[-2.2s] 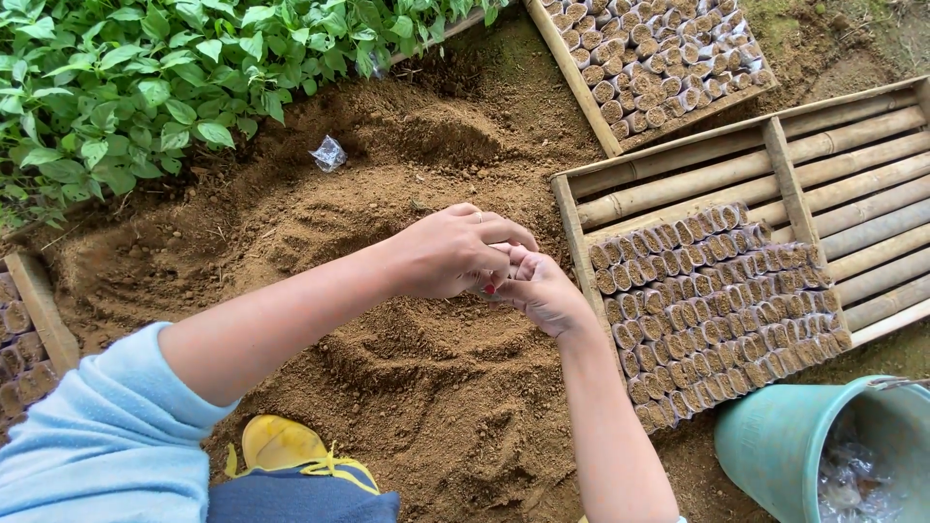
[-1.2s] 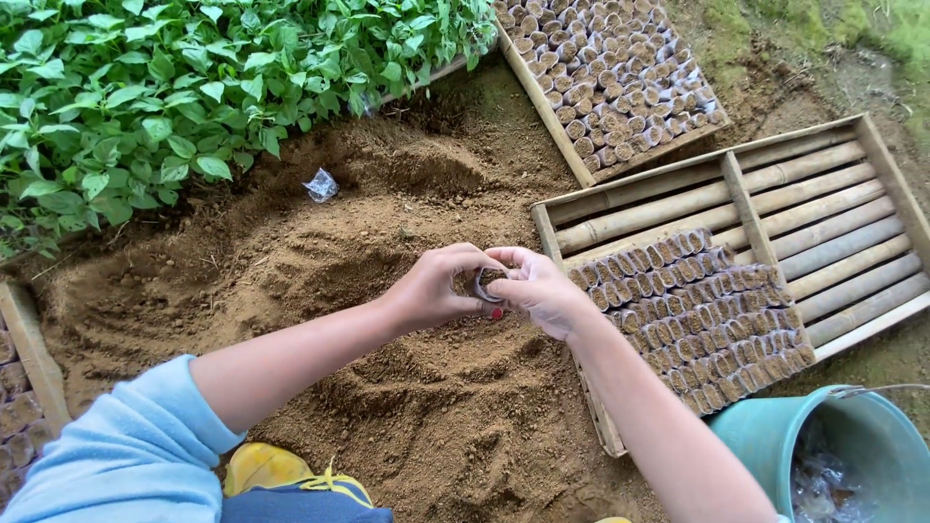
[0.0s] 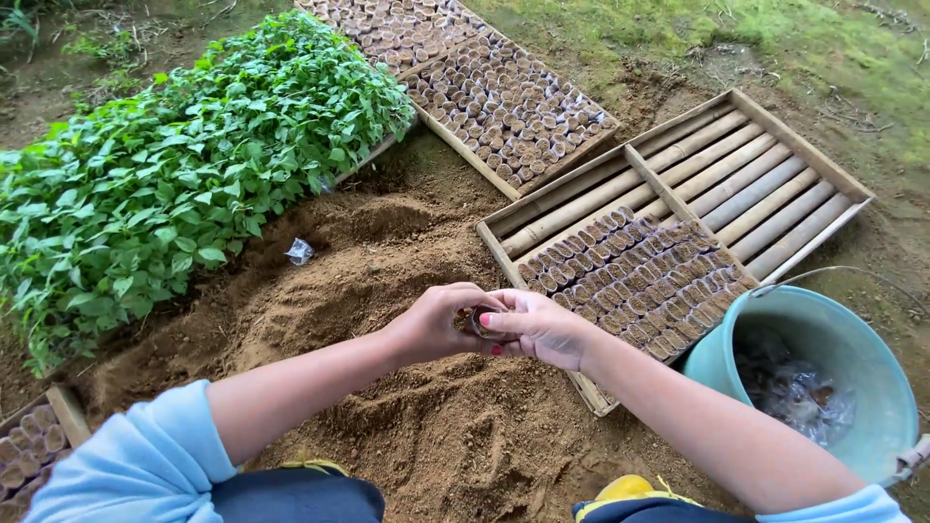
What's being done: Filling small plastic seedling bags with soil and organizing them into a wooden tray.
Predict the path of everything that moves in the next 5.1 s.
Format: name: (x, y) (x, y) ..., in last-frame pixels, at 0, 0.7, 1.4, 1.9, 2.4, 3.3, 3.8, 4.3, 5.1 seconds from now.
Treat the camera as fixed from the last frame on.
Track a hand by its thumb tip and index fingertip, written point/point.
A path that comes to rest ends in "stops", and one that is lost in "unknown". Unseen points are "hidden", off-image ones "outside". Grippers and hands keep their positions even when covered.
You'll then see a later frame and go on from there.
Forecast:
small soil-filled plastic seedling bag: (478, 321) (482, 364) (480, 370) (470, 372) (450, 371) (472, 365) (473, 356) (491, 365) (542, 386)
left hand: (499, 354)/(502, 314) (503, 394)/(504, 355) (517, 410)/(513, 366) (502, 411)/(508, 365) (479, 407)/(485, 359) (479, 411)/(492, 336) (492, 408)/(497, 342) (506, 405)/(521, 334) (562, 419)/(578, 382)
right hand: (482, 318)/(475, 305) (480, 355)/(471, 340) (493, 367)/(477, 348) (477, 366)/(459, 344) (460, 367)/(447, 337) (457, 367)/(451, 342) (475, 360)/(469, 329) (489, 362)/(485, 334) (528, 395)/(522, 337)

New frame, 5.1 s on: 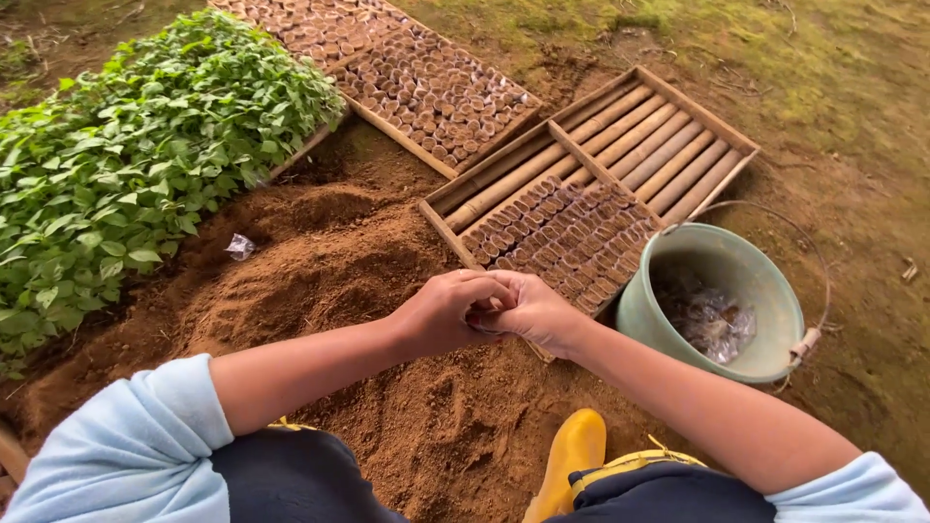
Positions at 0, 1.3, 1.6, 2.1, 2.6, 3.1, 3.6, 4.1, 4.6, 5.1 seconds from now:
small soil-filled plastic seedling bag: (484, 315) (418, 295) (414, 295) (376, 294) (351, 311) (349, 319) (363, 324) (367, 329) (371, 325) (364, 319)
small clear plastic seedling bag: hidden hidden hidden hidden (422, 347) (397, 306) (398, 305) (398, 305) hidden hidden
left hand: (504, 341)/(513, 304) (421, 309)/(416, 285) (415, 309)/(410, 286) (389, 298)/(385, 280) (366, 320)/(365, 301) (363, 331)/(360, 312) (375, 341)/(374, 320) (378, 345)/(379, 324) (381, 344)/(377, 324) (382, 338)/(380, 315)
right hand: (472, 325)/(462, 277) (432, 296)/(428, 288) (448, 289)/(425, 278) (435, 354)/(446, 350) (416, 336)/(441, 334) (399, 303)/(400, 308) (417, 388)/(427, 370) (400, 322)/(402, 312) (377, 305)/(360, 298) (366, 314)/(368, 293)

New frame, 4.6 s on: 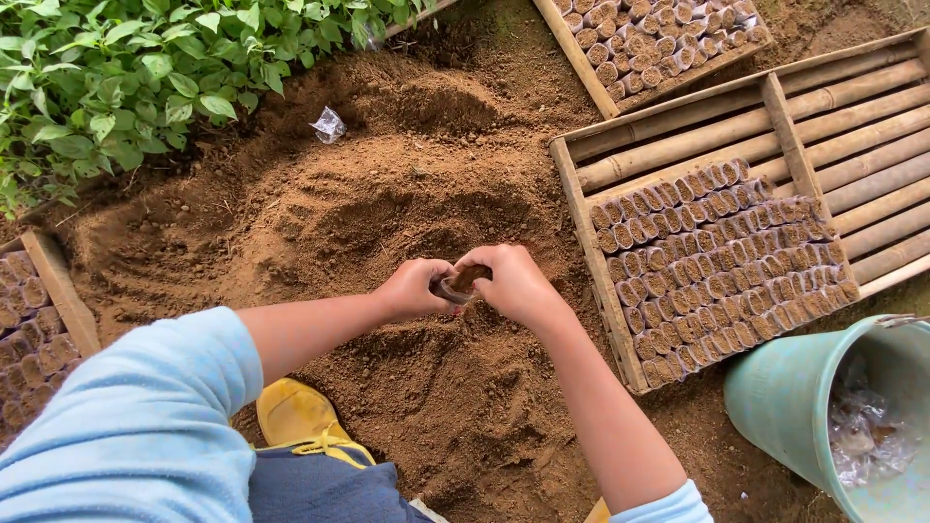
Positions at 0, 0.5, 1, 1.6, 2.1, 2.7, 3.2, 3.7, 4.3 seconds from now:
small soil-filled plastic seedling bag: (453, 288) (452, 287) (456, 289) (460, 294) (459, 295) (458, 296) (466, 297) (476, 314) (477, 362)
left hand: (458, 315)/(460, 287) (463, 313)/(468, 282) (466, 316)/(472, 287) (466, 319)/(474, 291) (464, 320)/(472, 292) (474, 319)/(483, 292) (486, 318)/(495, 288) (496, 347)/(509, 309) (511, 428)/(534, 387)
right hand: (479, 293)/(460, 274) (459, 291)/(466, 260) (450, 296)/(469, 262) (467, 286)/(477, 260) (465, 295)/(475, 265) (455, 296)/(458, 274) (463, 292)/(466, 266) (475, 305)/(479, 278) (486, 357)/(497, 307)

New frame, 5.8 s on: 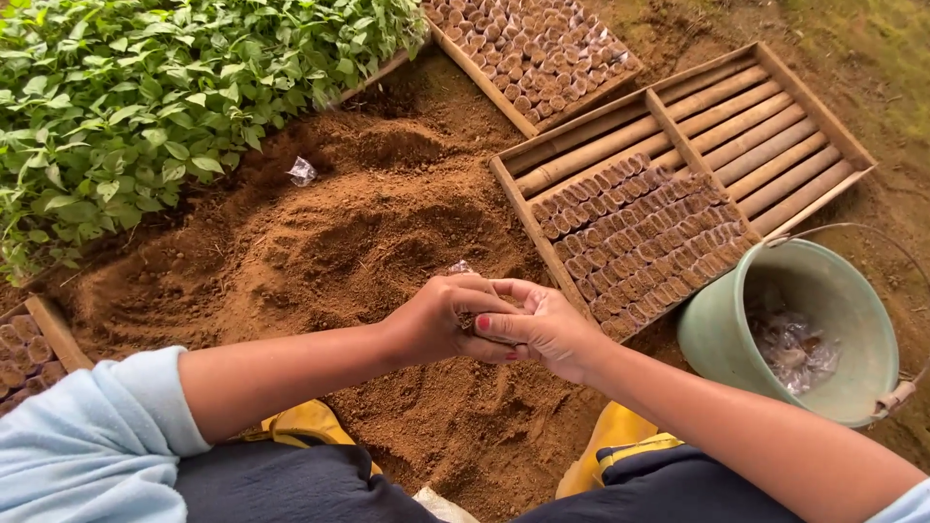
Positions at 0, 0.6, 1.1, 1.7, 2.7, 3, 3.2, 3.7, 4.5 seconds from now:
small soil-filled plastic seedling bag: (474, 323) (483, 306) (518, 265) (526, 225) (585, 213) (649, 149) (685, 144) (662, 175) (674, 158)
left hand: (510, 356)/(523, 315) (524, 349)/(531, 313) (548, 296)/(554, 266) (533, 257)/(540, 210) (520, 172)/(522, 163) (514, 180)/(519, 177) (514, 181)/(517, 182) (523, 178)/(520, 181) (521, 177)/(520, 179)
right hand: (478, 324)/(478, 290) (483, 311)/(482, 285) (517, 273)/(515, 253) (532, 246)/(534, 233) (577, 235)/(574, 220) (637, 169)/(640, 158) (672, 160)/(681, 151) (664, 197)/(656, 189) (673, 173)/(663, 166)

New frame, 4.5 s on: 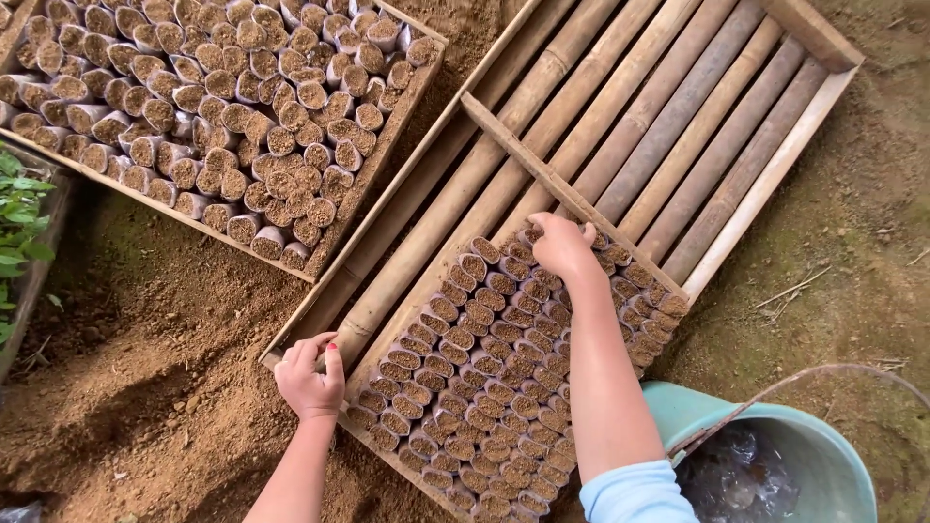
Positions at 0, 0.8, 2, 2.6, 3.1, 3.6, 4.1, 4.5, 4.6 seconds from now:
left hand: (333, 346)/(336, 341) (335, 347)/(340, 340) outside outside outside outside outside outside outside
right hand: (544, 247)/(531, 223) (429, 324)/(407, 316) outside outside (341, 477)/(346, 458) outside/(253, 519) outside outside outside

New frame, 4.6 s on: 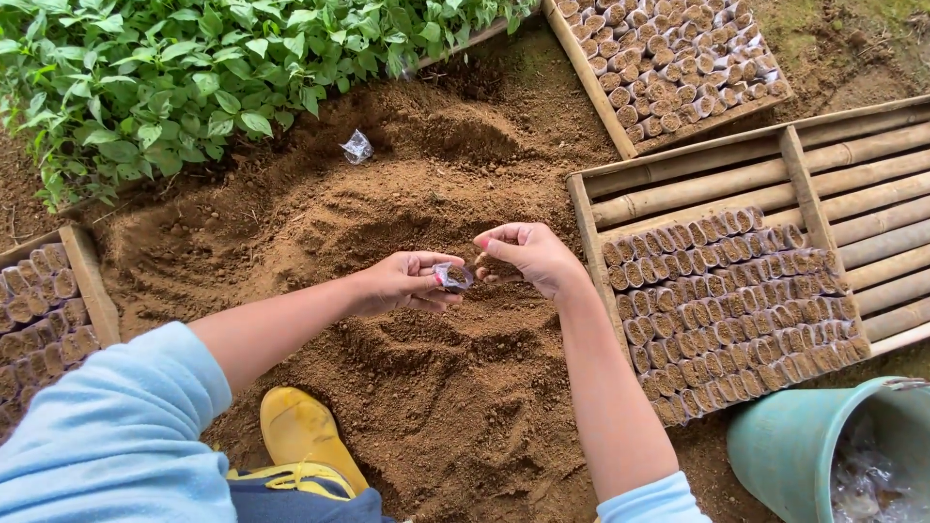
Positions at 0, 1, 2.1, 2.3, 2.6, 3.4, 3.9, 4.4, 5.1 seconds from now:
small clear plastic seedling bag: (452, 276) (456, 280) (430, 257) (436, 258) (440, 263) (446, 281) (450, 286) (447, 281) (446, 266)
left hand: (445, 281)/(463, 263) (452, 296)/(465, 268) (447, 278)/(451, 254) (452, 278)/(454, 253) (452, 285)/(456, 262) (458, 306)/(460, 284) (461, 311)/(456, 295) (460, 309)/(465, 270) (450, 295)/(454, 262)
right hand: (482, 244)/(480, 242) (477, 264)/(456, 237) (472, 302)/(480, 313) (470, 306)/(472, 297) (470, 282)/(472, 277) (470, 291)/(458, 280) (467, 293)/(442, 285) (464, 285)/(459, 268) (470, 258)/(465, 255)

